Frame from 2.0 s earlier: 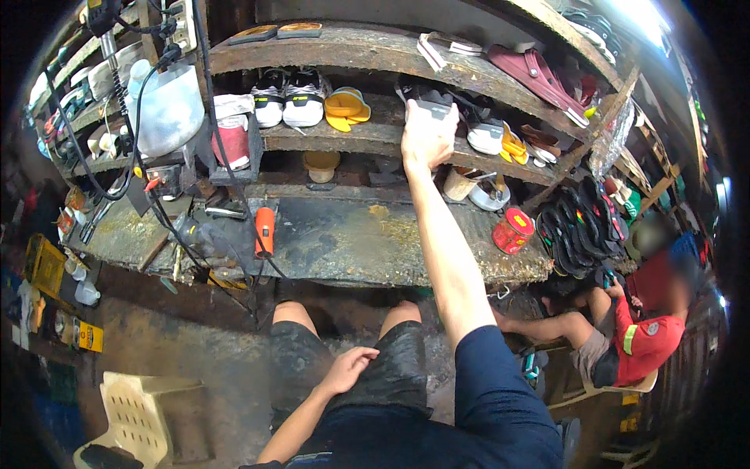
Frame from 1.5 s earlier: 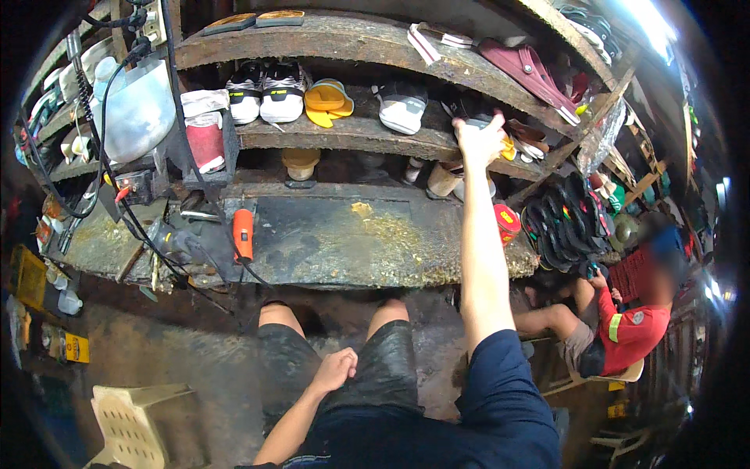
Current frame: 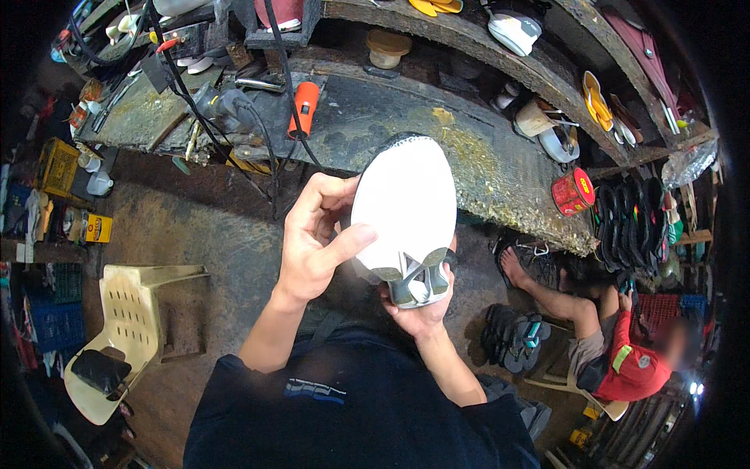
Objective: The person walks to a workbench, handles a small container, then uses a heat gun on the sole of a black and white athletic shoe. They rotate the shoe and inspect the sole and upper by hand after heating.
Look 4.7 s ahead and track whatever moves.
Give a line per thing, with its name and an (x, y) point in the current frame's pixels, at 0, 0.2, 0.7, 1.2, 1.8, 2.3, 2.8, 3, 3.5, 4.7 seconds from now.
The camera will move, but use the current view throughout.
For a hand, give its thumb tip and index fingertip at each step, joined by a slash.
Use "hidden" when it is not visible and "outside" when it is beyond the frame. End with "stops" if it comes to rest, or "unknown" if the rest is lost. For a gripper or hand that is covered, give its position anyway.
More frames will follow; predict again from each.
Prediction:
black and white athletic shoe: (404, 220) (398, 227) (392, 250) (395, 251) (384, 243) (377, 223) (375, 210) (375, 217) (383, 221) (385, 222)
left hand: (371, 236)/(358, 183) (369, 236)/(351, 179) (363, 235)/(347, 188) (354, 230)/(361, 194) (314, 183)/(339, 175) (313, 186)/(326, 146) (324, 182)/(334, 165) (315, 175)/(331, 162) (316, 176)/(332, 165) (306, 181)/(317, 162)
right hand: (449, 263)/(401, 250) (463, 266)/(414, 250) (472, 281)/(439, 253) (473, 281)/(442, 256) (463, 274)/(428, 252) (454, 256)/(409, 253) (460, 256)/(397, 254) (464, 269)/(426, 244) (418, 305)/(439, 241) (438, 309)/(444, 240)

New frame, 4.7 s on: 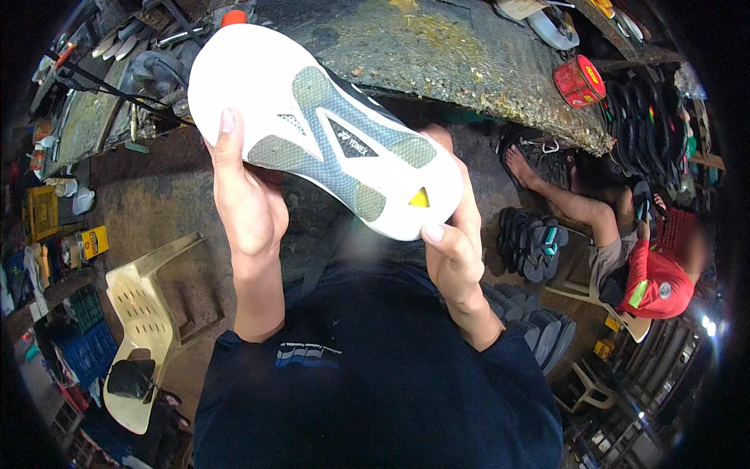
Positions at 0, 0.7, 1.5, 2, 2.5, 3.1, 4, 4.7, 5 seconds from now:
black and white athletic shoe: (328, 131) (331, 140) (358, 132) (354, 133) (351, 138) (342, 138) (301, 157) stops
left hand: (216, 114)/(241, 87) (214, 122)/(250, 87) (292, 157)/(286, 77) (309, 156)/(286, 79) (273, 129)/(322, 89) (269, 121)/(329, 95) (274, 125)/(353, 97) (248, 144)/(350, 98) (264, 144)/(344, 95)
right hand: (428, 233)/(425, 141) (433, 230)/(432, 143) (431, 174)/(401, 160) (444, 169)/(387, 157) (444, 171)/(387, 155) (429, 183)/(390, 148) (414, 217)/(408, 227) (342, 299)/(357, 216) (332, 279)/(344, 217)

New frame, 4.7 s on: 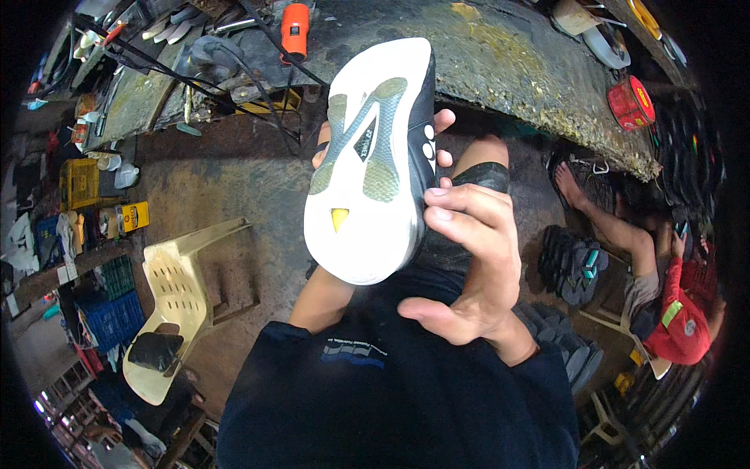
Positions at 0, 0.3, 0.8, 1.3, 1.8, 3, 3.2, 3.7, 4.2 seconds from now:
black and white athletic shoe: (373, 158) (375, 157) (391, 146) (419, 127) (405, 118) (366, 118) (357, 132) (374, 165) (362, 167)
left hand: (317, 137)/(419, 102) (334, 139)/(414, 98) (330, 129)/(416, 90) (356, 117)/(337, 83) (374, 139)/(299, 88) (393, 206)/(301, 116) (396, 223)/(362, 150) (358, 227)/(338, 158) (349, 234)/(331, 167)
right hand: (401, 301)/(427, 221) (392, 280)/(415, 220) (445, 251)/(465, 214) (503, 219)/(528, 163) (484, 229)/(524, 158) (472, 233)/(521, 155) (469, 233)/(521, 153) (428, 241)/(515, 204) (415, 251)/(516, 207)

